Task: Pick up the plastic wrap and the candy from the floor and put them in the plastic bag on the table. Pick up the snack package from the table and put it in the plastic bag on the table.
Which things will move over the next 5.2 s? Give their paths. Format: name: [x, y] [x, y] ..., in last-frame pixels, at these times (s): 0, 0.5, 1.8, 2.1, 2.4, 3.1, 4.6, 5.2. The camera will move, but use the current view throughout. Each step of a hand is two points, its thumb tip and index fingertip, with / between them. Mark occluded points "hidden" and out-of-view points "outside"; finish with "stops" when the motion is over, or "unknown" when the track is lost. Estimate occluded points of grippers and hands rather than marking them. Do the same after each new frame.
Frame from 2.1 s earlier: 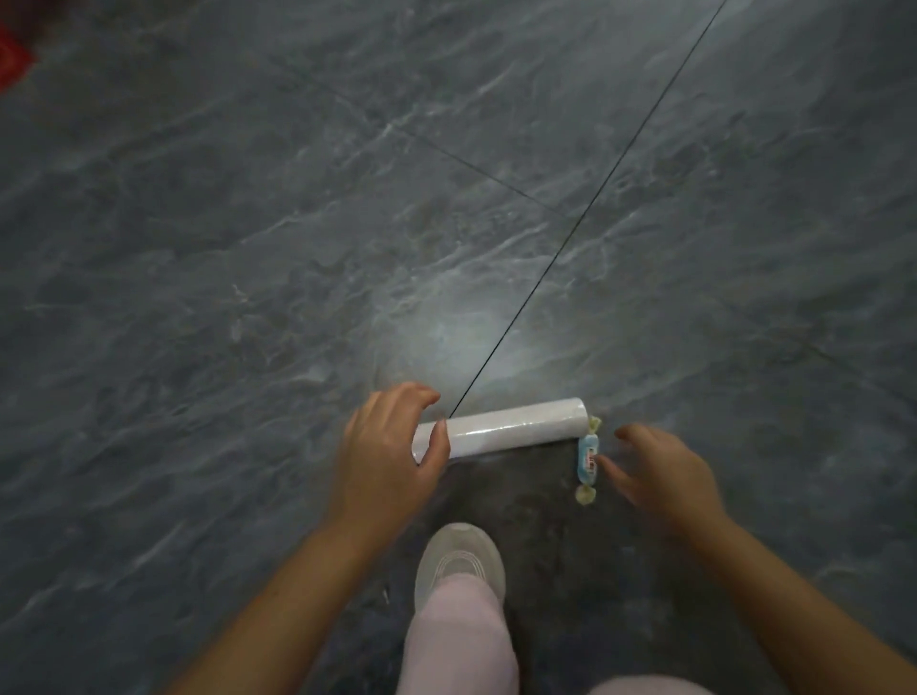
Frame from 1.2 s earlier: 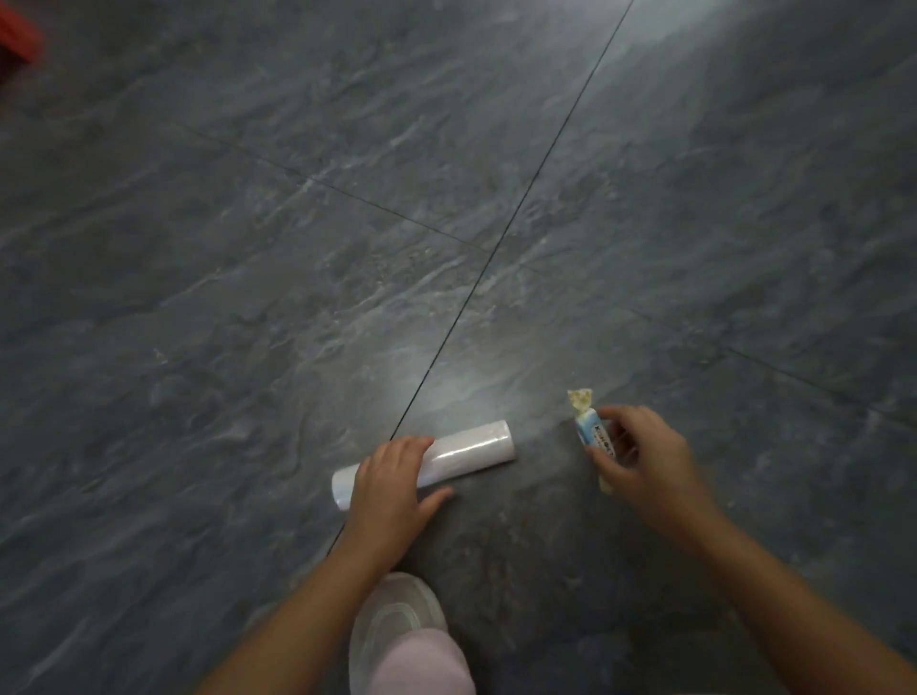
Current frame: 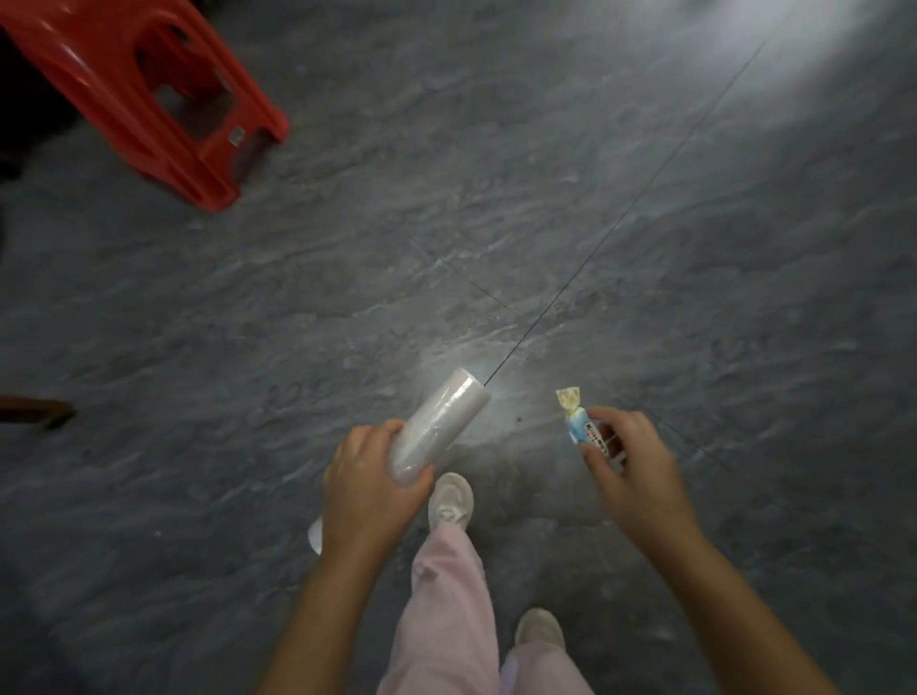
white plastic wrap roll: [400, 461] outside hidden hidden hidden hidden hidden hidden
blue candy with yellow twisted ends: [586, 431] outside hidden hidden hidden hidden hidden hidden
left hand: [429, 468]/[410, 427] outside unknown
right hand: [583, 446]/[578, 416] outside/[810, 649] unknown

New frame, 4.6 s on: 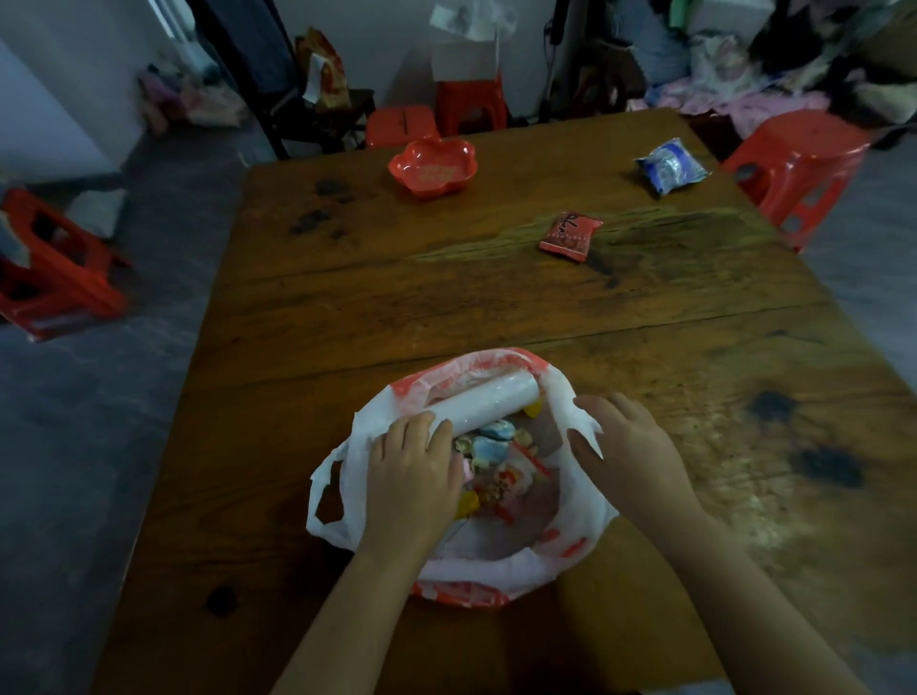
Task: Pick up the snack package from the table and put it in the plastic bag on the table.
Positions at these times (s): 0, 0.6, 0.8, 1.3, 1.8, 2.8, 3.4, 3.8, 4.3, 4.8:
blue and white snack package: [671, 166] [671, 166] [671, 166] [671, 166] [671, 166] [671, 166] [671, 166] [671, 166] [652, 180] [608, 153]
left hand: [453, 463]/[443, 432] [728, 664]/[742, 623] outside outside outside outside [776, 181]/[753, 174] [712, 181]/[689, 178] [690, 194]/[672, 191] [620, 206]/[592, 211]
right hand: [572, 432]/[575, 400] outside outside outside outside outside [793, 143]/[772, 129] [693, 159]/[670, 146] [671, 179]/[633, 153] [621, 150]/[588, 122]

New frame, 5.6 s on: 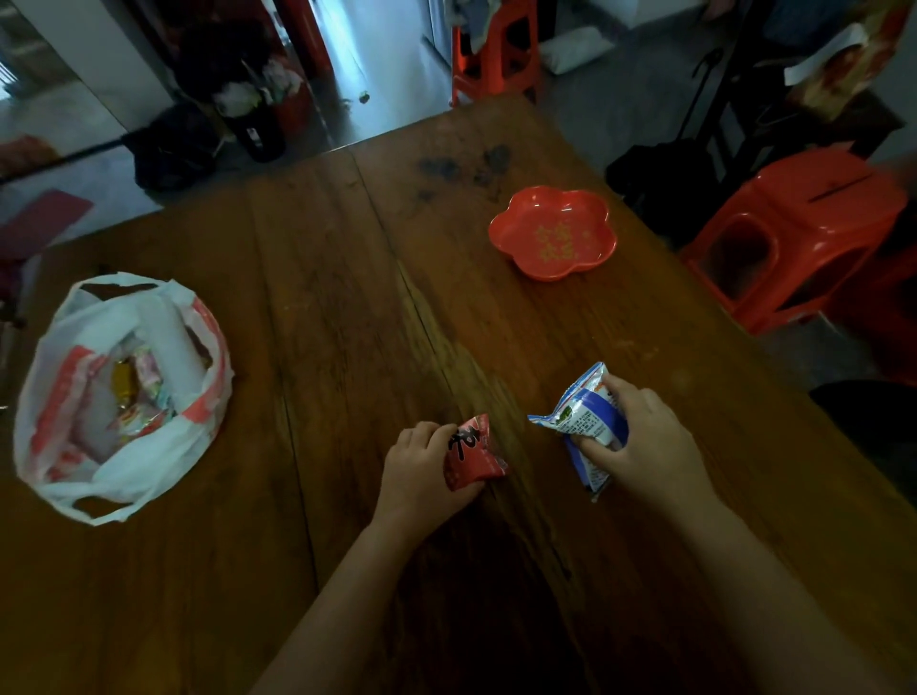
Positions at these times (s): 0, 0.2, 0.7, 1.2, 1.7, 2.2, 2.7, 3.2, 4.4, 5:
blue and white snack package: [589, 421] [593, 443] [544, 523] outside outside outside outside outside [122, 355] [115, 345]
red snack package: [470, 454] [474, 476] [417, 610] outside outside outside outside outside [2, 272] [29, 273]
left hand: [483, 478]/[452, 419] [491, 499]/[453, 443] [445, 637]/[383, 585] outside outside outside outside outside outside/[11, 249] [2, 293]/[40, 252]
right hand: [572, 432]/[608, 367] [578, 454]/[612, 385] [532, 549]/[543, 458] outside outside outside outside outside [77, 348]/[126, 319] [72, 353]/[107, 321]

